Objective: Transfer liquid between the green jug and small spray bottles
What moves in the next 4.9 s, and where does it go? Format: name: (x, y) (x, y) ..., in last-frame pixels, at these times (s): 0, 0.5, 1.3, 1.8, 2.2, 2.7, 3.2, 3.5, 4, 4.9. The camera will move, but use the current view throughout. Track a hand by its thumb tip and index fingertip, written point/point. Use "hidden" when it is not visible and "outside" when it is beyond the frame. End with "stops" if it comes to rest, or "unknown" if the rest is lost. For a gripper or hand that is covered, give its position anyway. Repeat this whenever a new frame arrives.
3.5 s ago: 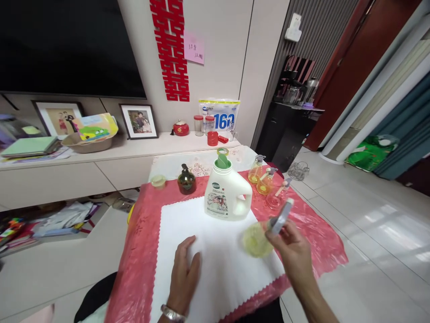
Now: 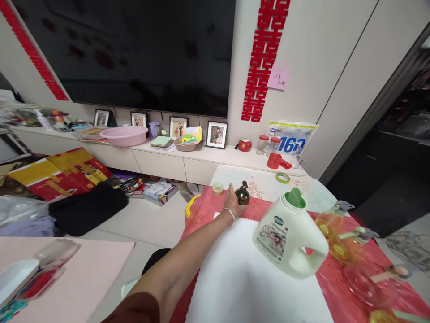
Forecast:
dark green round bottle: (243, 196) (242, 196) (242, 275) stops
dark green pump cap with tube: (245, 186) (244, 184) (244, 265) (240, 266) (244, 265) (242, 265) (241, 261) (240, 264) (241, 264) (313, 254)
left hand: (248, 208)/(232, 184) (249, 206)/(237, 187) (253, 296)/(236, 250) (250, 291)/(235, 251) (250, 294)/(235, 251) (252, 295)/(235, 251) (251, 295)/(235, 251) (251, 296)/(236, 251) (252, 296)/(235, 251) (253, 300)/(235, 252)

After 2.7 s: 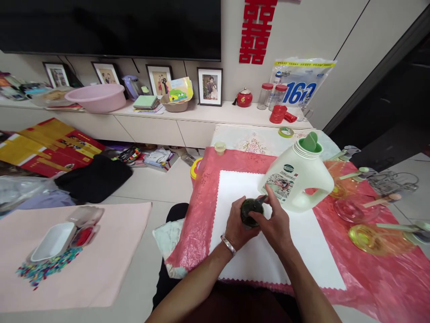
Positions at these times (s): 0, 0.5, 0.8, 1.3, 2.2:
dark green pump cap with tube: (254, 207) (253, 204) (254, 207) (255, 206) (333, 190)
right hand: (254, 210)/(264, 186) (256, 211)/(263, 186) (257, 212)/(261, 186) (259, 212)/(262, 185) (326, 195)/(342, 172)

